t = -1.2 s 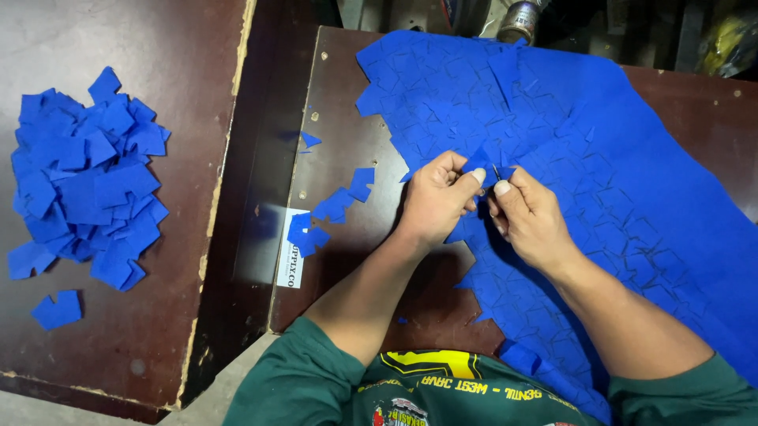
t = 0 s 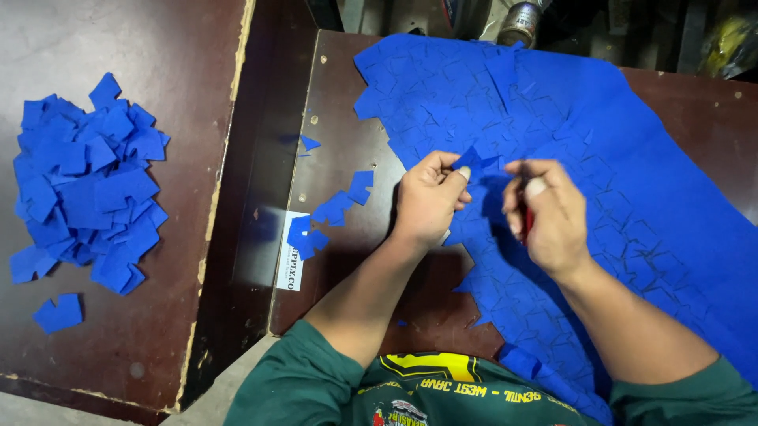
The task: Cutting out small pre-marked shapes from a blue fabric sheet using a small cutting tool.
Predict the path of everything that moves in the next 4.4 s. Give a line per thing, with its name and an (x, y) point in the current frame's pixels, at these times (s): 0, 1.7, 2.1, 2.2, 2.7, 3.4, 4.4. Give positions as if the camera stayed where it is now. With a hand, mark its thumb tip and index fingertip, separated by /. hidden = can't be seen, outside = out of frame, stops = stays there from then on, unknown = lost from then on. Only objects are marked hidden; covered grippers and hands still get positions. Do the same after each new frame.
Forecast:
red-handled thread snips: (526, 204) (489, 195) stops
left hand: (464, 171)/(468, 165) (466, 173)/(469, 162) (468, 174)/(470, 162) (467, 174)/(470, 161) (469, 176)/(472, 163) (463, 168)/(463, 162) (476, 173)/(473, 180)
right hand: (530, 181)/(510, 168) (490, 190)/(477, 204) (492, 191)/(478, 203) (491, 192)/(479, 204) (491, 191)/(480, 203) (498, 193)/(481, 197) (498, 188)/(482, 198)

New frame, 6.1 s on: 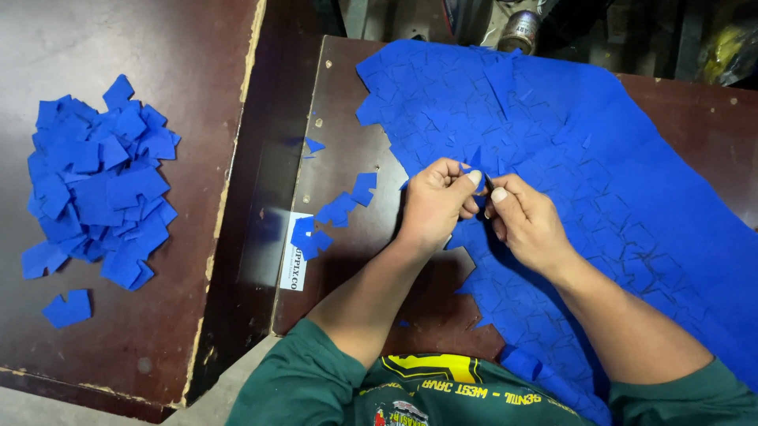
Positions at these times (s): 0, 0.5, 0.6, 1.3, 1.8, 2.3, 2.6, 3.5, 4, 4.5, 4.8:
red-handled thread snips: (493, 193) (491, 194) (491, 193) (493, 194) (515, 195) (527, 185) (529, 191) (527, 194) (520, 196) (528, 192) (506, 200)
small notched blue fabric piece: (476, 176) (475, 176) (476, 175) (479, 178) (481, 180) (497, 206) (512, 202) (492, 187) (503, 200) (495, 189) (476, 181)
left hand: (477, 172)/(477, 175) (475, 174)/(476, 181) (475, 172)/(476, 180) (479, 180)/(481, 184) (481, 184)/(483, 185) (475, 196)/(489, 178) (489, 203)/(503, 181) (487, 195)/(485, 194) (490, 191)/(492, 185) (493, 190)/(492, 192) (474, 172)/(476, 179)
right hand: (496, 188)/(479, 195) (496, 190)/(480, 195) (496, 191)/(481, 194) (496, 190)/(483, 197) (524, 176)/(503, 176) (501, 184)/(506, 166) (504, 185)/(512, 170) (500, 188)/(510, 168) (500, 187)/(501, 178) (497, 187)/(510, 169) (507, 182)/(487, 178)

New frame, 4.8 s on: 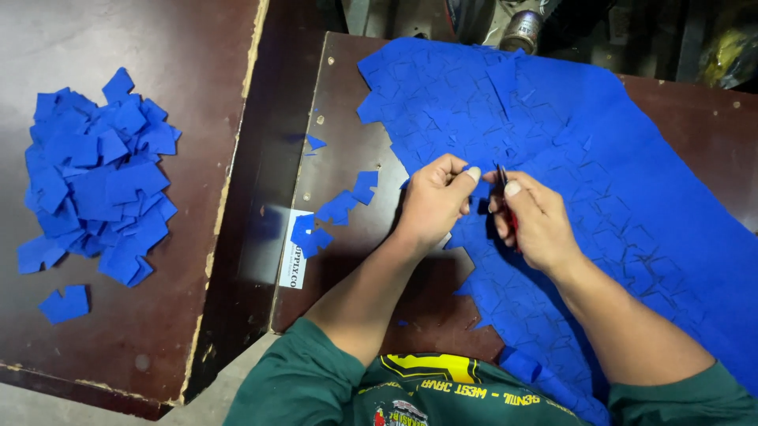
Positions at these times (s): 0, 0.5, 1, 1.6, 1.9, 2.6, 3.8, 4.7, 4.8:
large blue marked fabric sheet: (572, 185) (572, 184) (572, 184) (571, 184) (570, 183) (570, 183) (574, 189) (613, 219) (621, 224)
red-handled thread snips: (507, 200) (498, 190) (497, 190) (499, 188) (500, 188) (500, 187) (507, 200) (571, 205) (577, 206)
small notched blue fabric piece: (477, 181) (484, 188) (484, 189) (486, 192) (487, 193) (488, 195) (471, 177) (374, 194) (374, 194)
left hand: (475, 172)/(477, 179) (479, 178)/(482, 186) (480, 180)/(484, 188) (483, 185)/(486, 191) (484, 187)/(486, 194) (486, 187)/(488, 194) (461, 170)/(464, 162) (479, 229)/(488, 194) (481, 233)/(481, 212)
right hand: (508, 182)/(488, 178) (499, 188)/(481, 194) (500, 190)/(484, 194) (500, 186)/(485, 196) (500, 185)/(485, 197) (501, 184)/(488, 194) (513, 183)/(488, 181) (562, 216)/(579, 192) (565, 211)/(583, 189)

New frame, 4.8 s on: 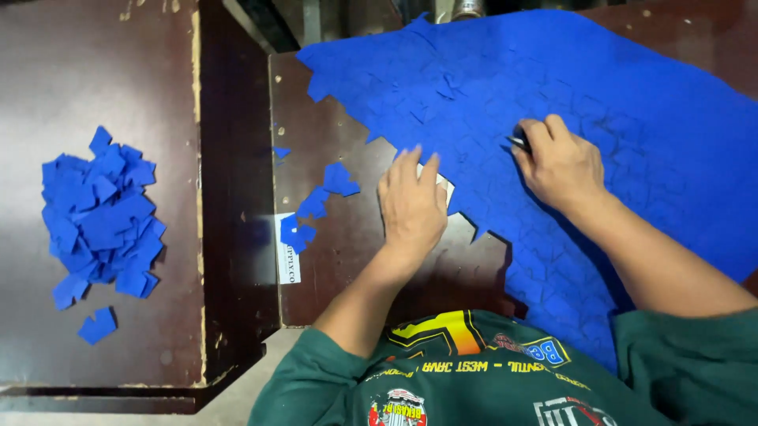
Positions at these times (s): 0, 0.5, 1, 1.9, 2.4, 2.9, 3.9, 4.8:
large blue marked fabric sheet: (551, 143) (567, 150) (571, 153) (561, 128) (575, 125) (584, 122) (590, 132) (591, 131)
red-handled thread snips: (522, 143) (516, 126) (514, 123) (534, 128) (539, 158) (514, 240) (504, 235) (506, 218)
left hand: (441, 189)/(435, 170) (475, 194)/(451, 187) (479, 176)/(453, 176) (485, 176)/(478, 193) (483, 176)/(482, 193) (489, 173)/(488, 188) (499, 183)/(492, 191) (496, 178)/(490, 188)
right hand: (514, 151)/(522, 125) (509, 134)/(517, 110) (507, 129)/(518, 108) (530, 137)/(519, 123) (535, 160)/(537, 141) (513, 216)/(493, 223) (508, 212)/(491, 226) (506, 209)/(488, 211)

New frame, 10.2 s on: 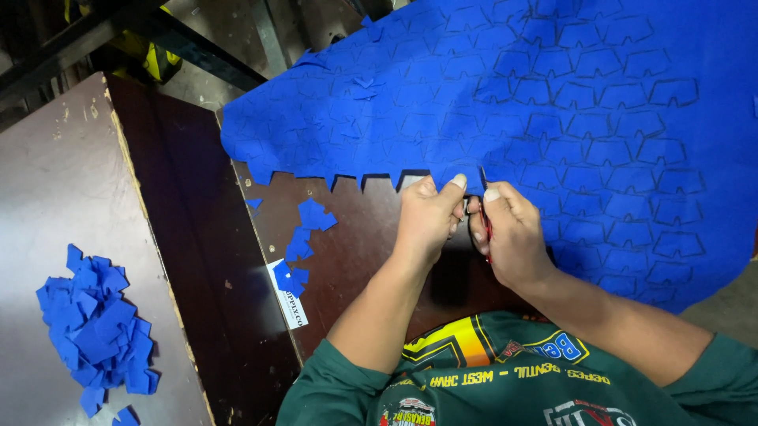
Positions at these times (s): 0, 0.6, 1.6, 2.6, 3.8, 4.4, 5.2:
large blue marked fabric sheet: (546, 99) (546, 100) (530, 114) (491, 107) (484, 104) (476, 101) (506, 149)
red-handled thread snips: (486, 207) (485, 204) (529, 152) (460, 118) (442, 175) (448, 173) (496, 258)
left hand: (462, 177)/(461, 208) (463, 175)/(461, 209) (457, 181)/(457, 206) (413, 164)/(414, 158) (417, 181)/(419, 177) (413, 169)/(414, 178) (419, 178)/(426, 178)
right hand: (485, 190)/(468, 208) (484, 192)/(468, 211) (525, 159)/(502, 149) (462, 122)/(456, 113) (440, 172)/(453, 199) (451, 170)/(452, 190) (500, 274)/(491, 242)

